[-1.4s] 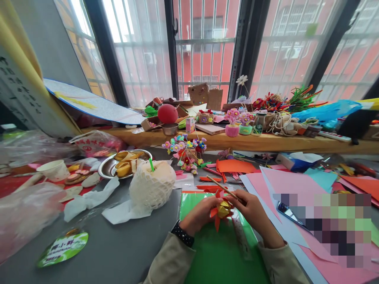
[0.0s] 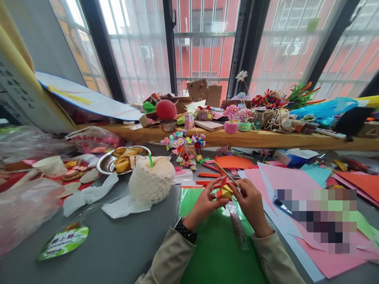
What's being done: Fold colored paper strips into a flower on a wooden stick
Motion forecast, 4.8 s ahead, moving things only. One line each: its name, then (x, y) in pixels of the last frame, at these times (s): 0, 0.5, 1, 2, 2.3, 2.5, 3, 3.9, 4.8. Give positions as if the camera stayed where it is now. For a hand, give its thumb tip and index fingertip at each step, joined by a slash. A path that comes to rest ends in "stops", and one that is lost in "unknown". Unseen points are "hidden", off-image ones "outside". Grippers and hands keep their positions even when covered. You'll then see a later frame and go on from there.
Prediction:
thin wooden stick: (233, 181) (233, 186) (232, 184) (236, 185) (234, 182) (234, 181) (233, 187) (237, 190) (236, 190)
left hand: (229, 204)/(223, 179) (226, 196)/(224, 186) (233, 214)/(223, 181) (230, 204)/(229, 187) (230, 203)/(227, 184) (229, 201)/(226, 185) (228, 200)/(225, 186) (230, 203)/(227, 186) (230, 204)/(228, 187)
right hand: (232, 186)/(229, 186) (230, 189)/(226, 190) (229, 187)/(228, 196) (233, 189)/(232, 199) (239, 185)/(231, 186) (237, 185)/(232, 181) (233, 187)/(228, 186) (233, 189)/(231, 190) (234, 186)/(233, 190)

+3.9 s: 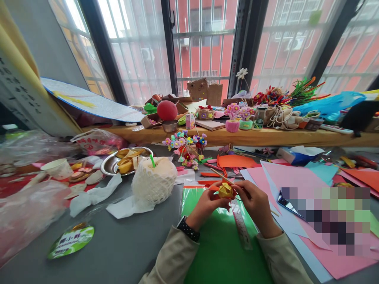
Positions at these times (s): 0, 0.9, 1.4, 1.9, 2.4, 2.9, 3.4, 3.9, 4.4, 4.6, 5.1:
red and gold paper flower: (225, 192) (226, 192) (226, 191) (228, 199) (226, 199) (225, 202) (222, 199) (222, 198) (227, 192) stops
left hand: (232, 202)/(229, 185) (232, 203)/(230, 186) (232, 202)/(225, 178) (225, 190)/(225, 184) (224, 191)/(224, 181) (224, 192)/(227, 191) (220, 187)/(222, 186) (220, 187)/(221, 186) (232, 201)/(227, 183) (231, 199)/(227, 182) (231, 201)/(229, 185)
right hand: (235, 188)/(233, 189) (236, 185)/(235, 189) (236, 184)/(238, 182) (234, 186)/(237, 184) (231, 191)/(235, 192) (230, 193)/(233, 198) (229, 193)/(223, 191) (228, 192)/(226, 192) (234, 186)/(233, 188) (235, 184)/(234, 183) (234, 187)/(235, 189)

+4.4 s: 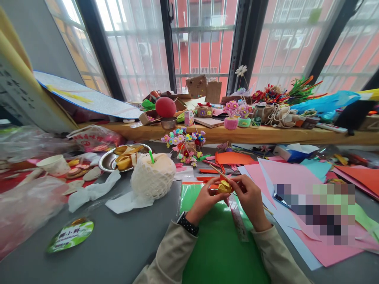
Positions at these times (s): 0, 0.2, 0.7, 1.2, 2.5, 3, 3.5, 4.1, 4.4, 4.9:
red and gold paper flower: (224, 188) (225, 186) (225, 187) (224, 186) (226, 188) (226, 189) (227, 189) (221, 182) (218, 180) (217, 179)
thin wooden stick: (237, 186) (235, 182) (237, 184) (237, 184) (239, 185) (239, 185) (240, 186) (240, 176) (231, 178) (232, 184)
left hand: (229, 196)/(225, 178) (228, 194)/(225, 178) (229, 196)/(227, 181) (226, 191)/(223, 187) (229, 195)/(224, 190) (230, 196)/(228, 188) (229, 196)/(227, 185) (221, 183)/(220, 181) (218, 181)/(219, 179) (221, 186)/(221, 179)
right hand: (232, 181)/(231, 183) (233, 180)/(232, 179) (232, 182)/(232, 184) (232, 181)/(231, 183) (233, 182)/(233, 184) (234, 181)/(233, 184) (234, 182)/(232, 185) (238, 180)/(236, 173) (232, 185)/(225, 174) (233, 188)/(224, 176)

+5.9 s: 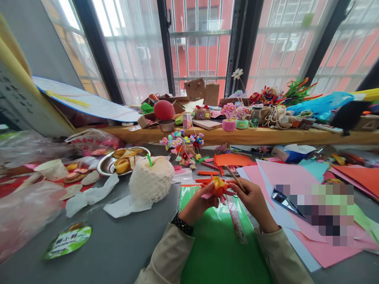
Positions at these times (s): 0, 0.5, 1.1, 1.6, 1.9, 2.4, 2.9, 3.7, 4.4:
red and gold paper flower: (219, 187) (224, 181) (219, 181) (220, 185) (220, 187) (218, 188) (219, 189) (219, 193) (222, 199)
thin wooden stick: (239, 183) (243, 179) (228, 183) (226, 188) (225, 188) (227, 186) (229, 188) (230, 187) (228, 191)
left hand: (213, 182)/(224, 188) (219, 186)/(218, 182) (220, 190)/(215, 175) (220, 192)/(222, 181) (219, 192)/(225, 183) (219, 191)/(219, 190) stops
right hand: (231, 185)/(226, 184) (235, 180)/(236, 186) (225, 185)/(226, 194) (222, 188)/(224, 197) (222, 188)/(223, 197) (224, 187)/(224, 199) (224, 187)/(224, 198) (224, 189)/(227, 192) (224, 192)/(220, 189)

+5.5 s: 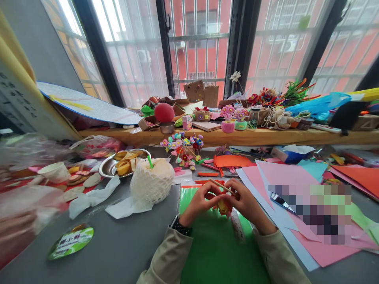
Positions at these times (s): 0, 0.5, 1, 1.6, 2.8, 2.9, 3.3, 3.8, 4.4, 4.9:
red and gold paper flower: (224, 205) (224, 205) (223, 206) (222, 209) (221, 208) (221, 209) (221, 208) (221, 207) (219, 205) (221, 193)
left hand: (223, 197)/(221, 194) (224, 198)/(220, 194) (223, 198)/(221, 193) (223, 199)/(220, 194) (222, 198)/(218, 197) (220, 197)/(218, 197) (220, 198)/(218, 197) (219, 196)/(218, 197) (217, 194)/(219, 194) (219, 188)/(213, 175)
right hand: (221, 194)/(224, 195) (227, 196)/(227, 196) (226, 195)/(227, 195) (225, 195)/(226, 197) (224, 196)/(225, 198) (223, 196)/(225, 197) (223, 195)/(226, 199) (223, 196)/(226, 198) (225, 195)/(226, 198) (230, 187)/(230, 187)

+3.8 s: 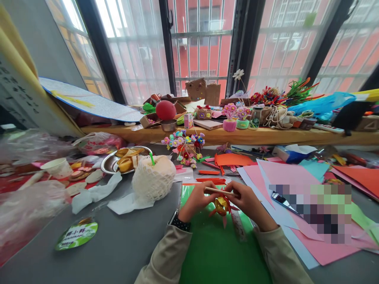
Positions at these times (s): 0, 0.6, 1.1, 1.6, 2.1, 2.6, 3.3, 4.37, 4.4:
red and gold paper flower: (221, 205) (220, 203) (222, 191) (224, 189) (223, 191) (222, 191) (221, 192) (220, 180) (220, 179)
thin wooden stick: (225, 192) (225, 192) (231, 185) (235, 184) (236, 186) (233, 184) (232, 182) stops
left hand: (220, 194)/(219, 195) (218, 192)/(220, 192) (220, 186)/(214, 174) (222, 191)/(221, 184) (221, 190)/(223, 184) (221, 189)/(221, 183) (222, 190)/(221, 184) (222, 191)/(217, 173) (224, 193)/(217, 173)
right hand: (224, 194)/(227, 196) (226, 194)/(227, 196) (231, 186)/(231, 185) (232, 184)/(228, 179) (231, 186)/(228, 183) (230, 186)/(228, 187) (229, 188)/(225, 186) (234, 186)/(225, 174) (234, 185)/(225, 174)

